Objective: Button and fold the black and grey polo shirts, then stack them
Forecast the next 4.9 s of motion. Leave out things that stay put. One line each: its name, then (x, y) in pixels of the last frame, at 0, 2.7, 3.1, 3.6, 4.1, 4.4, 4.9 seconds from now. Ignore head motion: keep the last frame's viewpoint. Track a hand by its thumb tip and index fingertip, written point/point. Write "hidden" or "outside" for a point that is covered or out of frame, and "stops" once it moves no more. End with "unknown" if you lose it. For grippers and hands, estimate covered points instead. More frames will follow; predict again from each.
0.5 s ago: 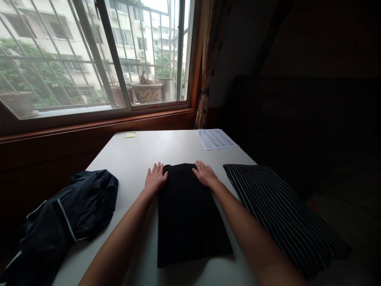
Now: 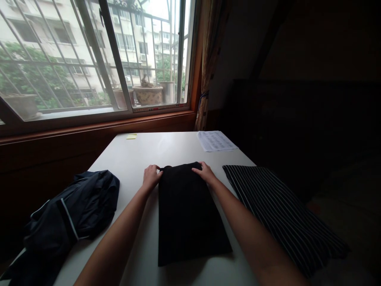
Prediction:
folded black polo shirt: (189, 211) (283, 202) (281, 207) (286, 213) (285, 218) stops
left hand: (162, 171)/(161, 169) (241, 186)/(224, 177) (262, 202)/(235, 181) (273, 225)/(247, 193) (259, 236)/(265, 220) (297, 274)/(291, 238) outside/(288, 250)

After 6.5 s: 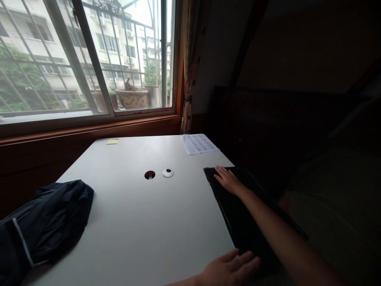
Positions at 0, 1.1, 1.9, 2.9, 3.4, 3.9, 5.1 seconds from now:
left hand: outside/(266, 285) (174, 253)/(187, 238) (174, 257)/(186, 240) (174, 259)/(186, 240) (174, 259)/(186, 241) (177, 264)/(185, 241) (155, 225)/(162, 223)
right hand: (215, 176)/(214, 169) (244, 223)/(239, 201) (280, 214)/(280, 200) (240, 238)/(237, 214) (268, 225)/(264, 208) (250, 214)/(247, 194) (188, 202)/(187, 191)

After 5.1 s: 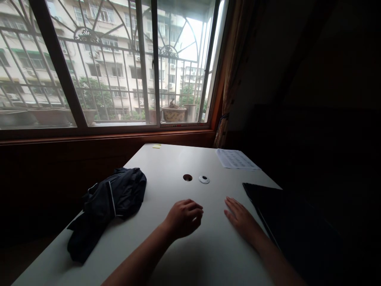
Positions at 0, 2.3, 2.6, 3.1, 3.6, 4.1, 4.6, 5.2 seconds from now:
grey polo shirt with white trim: (118, 195) hidden (172, 230) (208, 210) (197, 223) (190, 236) (188, 238) (191, 240)
right hand: (226, 211)/(224, 201) (199, 244)/(188, 237) (209, 226)/(200, 224) (229, 226)/(224, 228) (223, 210)/(219, 207) (218, 216)/(217, 220) (220, 214)/(221, 215) (239, 201)/(239, 201)

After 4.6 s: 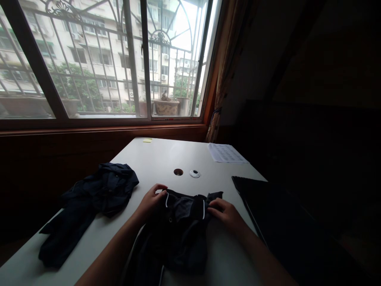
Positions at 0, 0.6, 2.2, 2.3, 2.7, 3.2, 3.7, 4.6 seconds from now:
grey polo shirt with white trim: (177, 232) (180, 233) (200, 210) (181, 206) (183, 219) (182, 217) (182, 218) (184, 225)
left hand: (168, 190)/(168, 189) (170, 210)/(170, 190) (136, 141)/(132, 118) (151, 129)/(153, 117) (148, 165)/(153, 162) (154, 271)/(165, 275) (116, 213)/(121, 219) (135, 261)/(143, 231)
right hand: (209, 208)/(209, 208) (227, 194)/(227, 194) unknown

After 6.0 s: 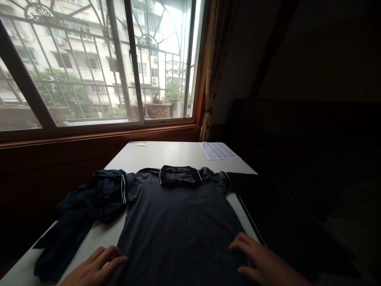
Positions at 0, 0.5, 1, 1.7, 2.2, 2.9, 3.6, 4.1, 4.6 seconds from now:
grey polo shirt with white trim: (180, 229) (179, 230) (177, 238) (177, 238) (176, 233) (177, 229) (177, 223) stops
right hand: (246, 270)/(232, 255) (246, 280)/(242, 283) (233, 235)/(231, 238) (223, 185)/(223, 179) (235, 193)/(234, 190) (190, 181)/(187, 176) (186, 170)/(185, 166) (190, 180)/(186, 170) (183, 182)/(182, 175)

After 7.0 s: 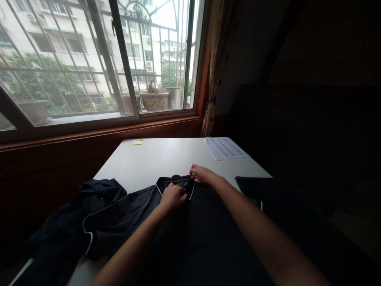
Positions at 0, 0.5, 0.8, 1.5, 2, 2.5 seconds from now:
left hand: (187, 195)/(184, 199) (175, 183)/(174, 184) (161, 179)/(160, 176) (162, 182)/(166, 176) (186, 195)/(190, 193) (187, 187)/(188, 177)
right hand: (193, 178)/(190, 178) (192, 175)/(193, 179) (192, 183)/(188, 174) (189, 182)/(187, 178) (194, 179)/(194, 178) (211, 187)/(214, 186)

